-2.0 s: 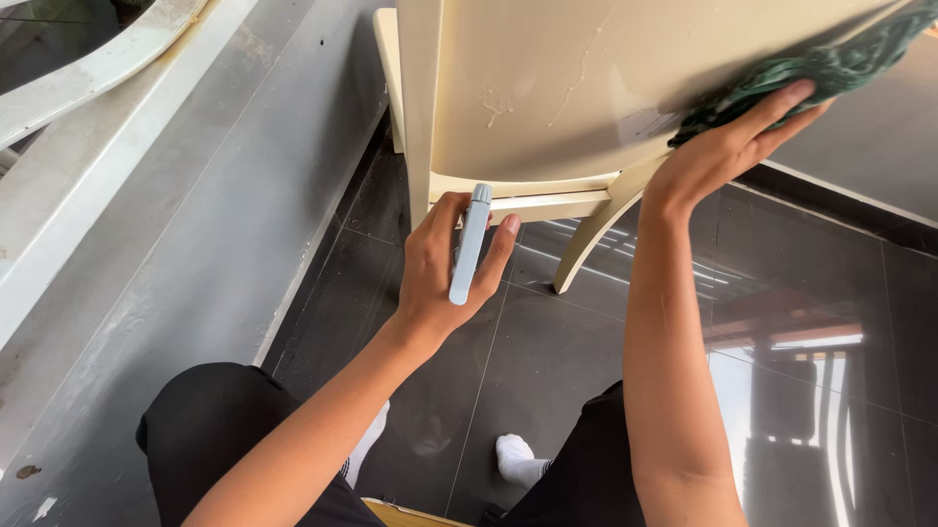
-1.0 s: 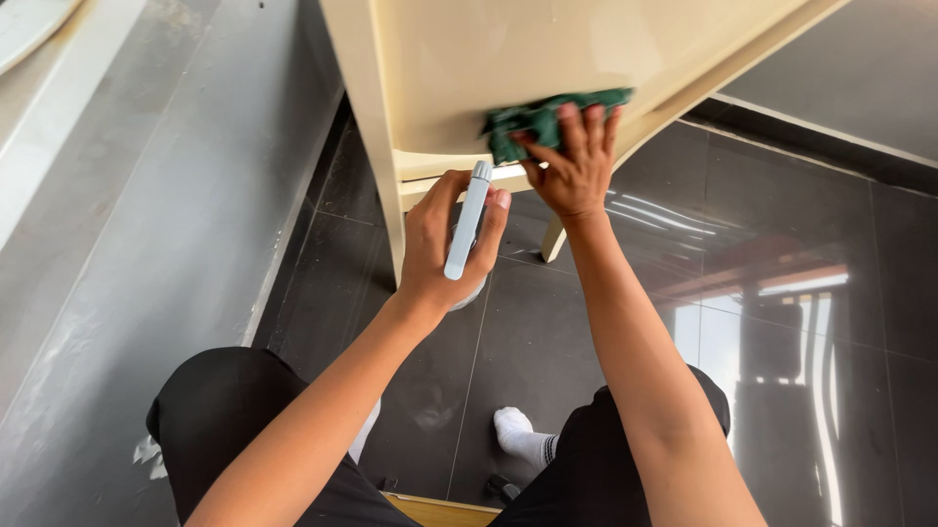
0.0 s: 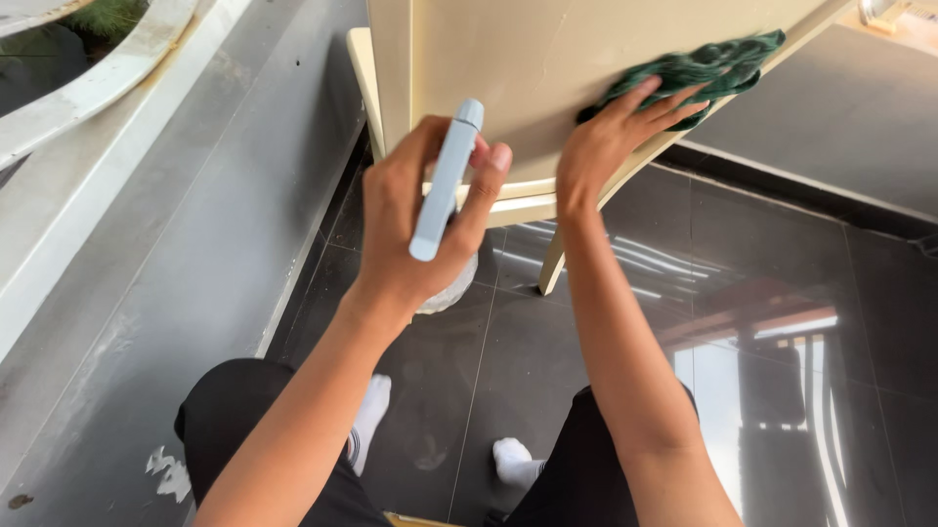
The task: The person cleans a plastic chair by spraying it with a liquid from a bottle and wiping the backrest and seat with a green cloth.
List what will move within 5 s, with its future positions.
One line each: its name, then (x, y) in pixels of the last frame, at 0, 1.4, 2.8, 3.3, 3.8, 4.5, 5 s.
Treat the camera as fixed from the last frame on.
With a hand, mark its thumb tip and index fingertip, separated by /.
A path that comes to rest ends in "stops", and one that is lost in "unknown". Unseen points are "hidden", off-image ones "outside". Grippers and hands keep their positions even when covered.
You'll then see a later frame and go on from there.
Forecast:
clear spray bottle with light blue trigger: (443, 217) (506, 237) (452, 239) (530, 258) (505, 259) (443, 238) (451, 255)
green checked cloth: (689, 76) outside outside outside (799, 56) (630, 53) (663, 29)
left hand: (502, 157)/(479, 160) (591, 153)/(556, 158) (539, 150)/(504, 162) (625, 188)/(579, 184) (580, 195)/(551, 196) (505, 162)/(481, 170) (512, 198)/(487, 201)
right hand: (642, 84)/(704, 92) (525, 22)/outside outside outside (763, 68)/(843, 47) (568, 91)/(598, 42) (605, 79)/(643, 14)

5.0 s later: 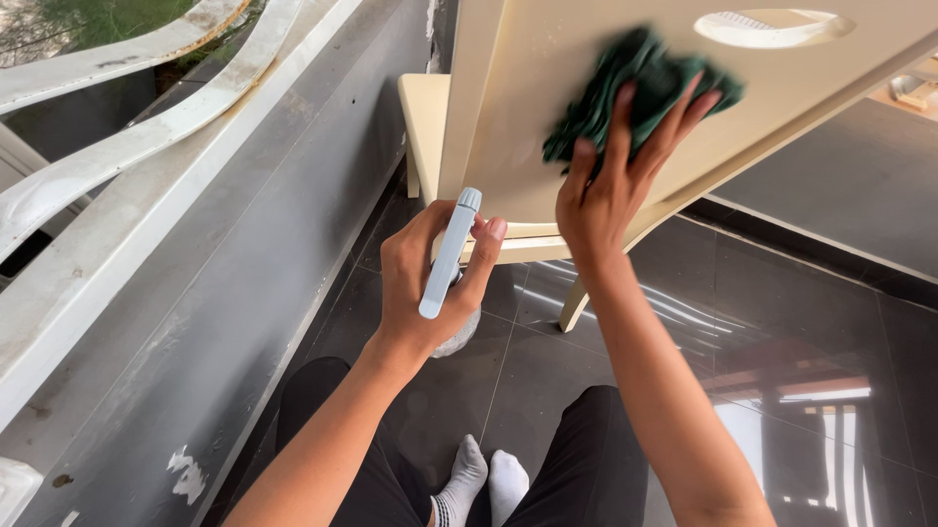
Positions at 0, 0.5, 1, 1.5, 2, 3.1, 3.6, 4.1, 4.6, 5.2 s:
clear spray bottle with light blue trigger: (448, 272) (429, 260) (440, 267) (480, 264) (554, 261) (491, 271) (575, 253) (582, 242) (571, 246) (580, 224)
green checked cloth: (638, 95) (534, 117) (521, 185) (710, 111) (705, 159) (609, 143) (589, 187) (631, 161) (622, 182) (723, 107)
left hand: (502, 225)/(483, 228) (469, 215)/(456, 215) (482, 224)/(467, 224) (523, 229)/(511, 235) (606, 235)/(586, 239) (526, 239)/(514, 241) (627, 223)/(611, 221) (633, 212)/(615, 210) (616, 221)/(602, 216) (645, 184)/(624, 181)
right hand: (591, 133)/(620, 83) (497, 151)/(486, 125) (518, 212)/(513, 206) (681, 138)/(714, 111) (704, 173)/(727, 153) (576, 187)/(605, 146) (559, 214)/(594, 184) (599, 189)/(644, 152) (584, 191)/(639, 173) (689, 117)/(752, 97)

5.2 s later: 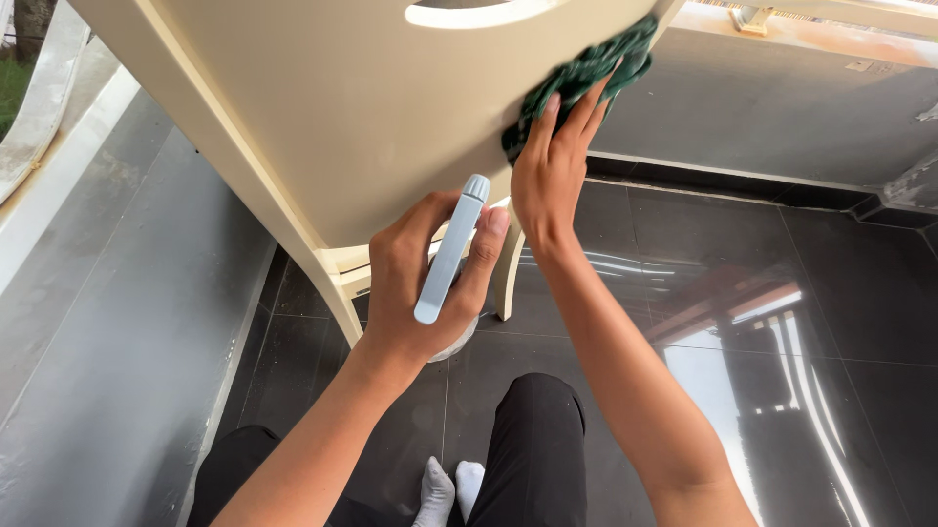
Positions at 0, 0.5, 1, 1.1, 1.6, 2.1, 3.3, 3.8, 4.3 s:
clear spray bottle with light blue trigger: (447, 271) (406, 278) (405, 278) (410, 277) (418, 315) (362, 303) (360, 326) (322, 356) (271, 390)
green checked cloth: (583, 82) (530, 31) (620, 18) (616, 43) (531, 179) (434, 167) (456, 221) (366, 223) (355, 218)
left hand: (500, 214)/(484, 208) (458, 213)/(442, 209) (453, 214)/(441, 211) (456, 215)/(442, 213) (453, 271)/(446, 278) (385, 253)/(381, 258) (382, 283)/(376, 284) (338, 304)/(335, 307) (280, 334)/(281, 339)
right hand: (552, 100)/(610, 65) (491, 75)/(533, 21) (626, 25)/outside (605, 67)/(655, 19) (511, 192)/(542, 170) (394, 199)/(411, 165) (466, 213)/(480, 216) (389, 201)/(359, 202) (308, 248)/(368, 209)

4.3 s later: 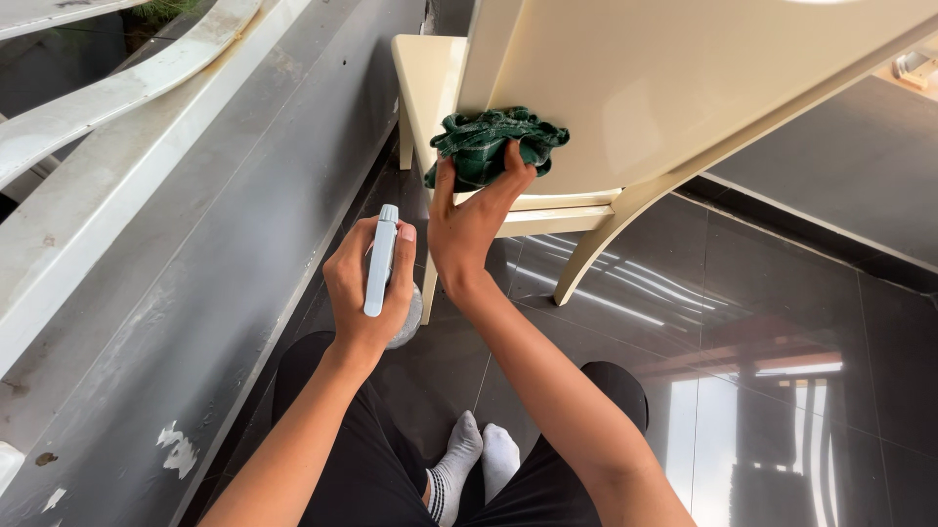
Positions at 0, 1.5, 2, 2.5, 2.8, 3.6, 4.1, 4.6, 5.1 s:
clear spray bottle with light blue trigger: (384, 275) (419, 309) (450, 281) (492, 229) (489, 244) (487, 250) (492, 261) (494, 266) (483, 253)
green checked cloth: (495, 145) (691, 327) outside (727, 288) (680, 233) (652, 219) (699, 241) (703, 240) (659, 215)
cream plastic chair: (579, 117) (634, 223) (668, 258) (636, 229) stops
left hand: (409, 227)/(403, 234) (453, 261)/(445, 260) (488, 236)/(480, 241) (552, 184)/(536, 202) (548, 198)/(517, 223) (542, 215)/(521, 241) (552, 230)/(525, 257) (550, 237)/(525, 262) (531, 216)/(511, 228)
right hand: (443, 160)/(511, 140) (605, 285)/(728, 322) (847, 319)/(936, 301) (706, 290)/(719, 284) (662, 222)/(669, 230) (643, 212)/(641, 219) (711, 230)/(720, 234) (716, 230)/(724, 234) (653, 211)/(659, 209)

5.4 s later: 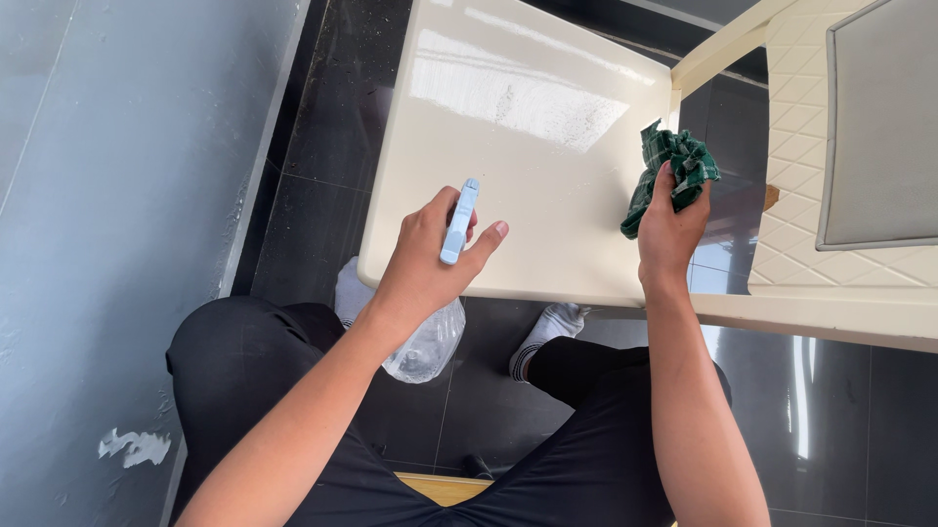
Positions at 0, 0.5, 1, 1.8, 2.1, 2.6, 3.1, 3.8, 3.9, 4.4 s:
clear spray bottle with light blue trigger: (441, 281) (431, 275) (425, 268) (424, 263) (432, 292) (448, 328) (455, 319) (511, 300) (509, 300) (477, 279)
green checked cloth: (670, 170) (668, 173) (668, 172) (502, 242) (597, 186) (635, 186) (628, 195) (646, 200) stops
left hand: (504, 229)/(472, 235) (488, 214)/(459, 223) (479, 205)/(455, 215) (479, 198)/(456, 210) (496, 231)/(467, 249) (491, 278)/(464, 280) (507, 266)/(479, 274) (569, 265)/(555, 263) (574, 264)/(559, 267) (533, 224)/(509, 240)
right hand: (669, 164)/(671, 157) (668, 166)/(667, 160) (658, 168)/(671, 159) (475, 284)/(475, 228) (579, 198)/(599, 163) (610, 189)/(641, 163) (601, 198)/(632, 172) (632, 208)/(666, 187) stops

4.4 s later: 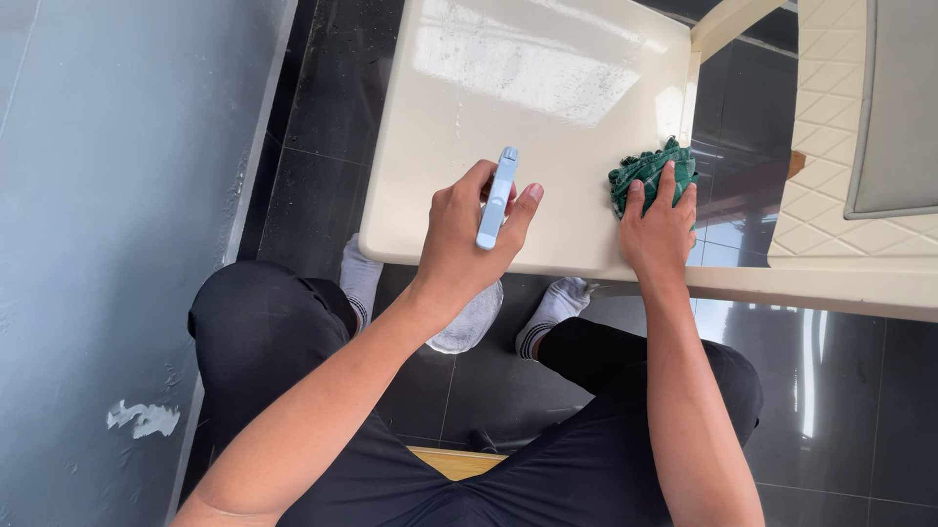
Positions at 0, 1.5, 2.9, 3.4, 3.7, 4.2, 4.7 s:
clear spray bottle with light blue trigger: (481, 249) (362, 214) (372, 244) (436, 220) (484, 165) (452, 147) (442, 170)
green checked cloth: (652, 176) (455, 182) (557, 198) (618, 124) (639, 60) (652, 41) (609, 117)
left hand: (540, 191)/(514, 208) (413, 132)/(404, 149) (428, 164)/(416, 180) (511, 151)/(494, 168) (570, 86)/(550, 108) (521, 67)/(506, 87) (517, 97)/(500, 111)
right hand: (635, 186)/(672, 164) (419, 222)/(413, 175) (528, 227)/(535, 179) (583, 136)/(606, 97) (608, 66)/(638, 35) (626, 43)/(656, 15) (577, 132)/(603, 95)

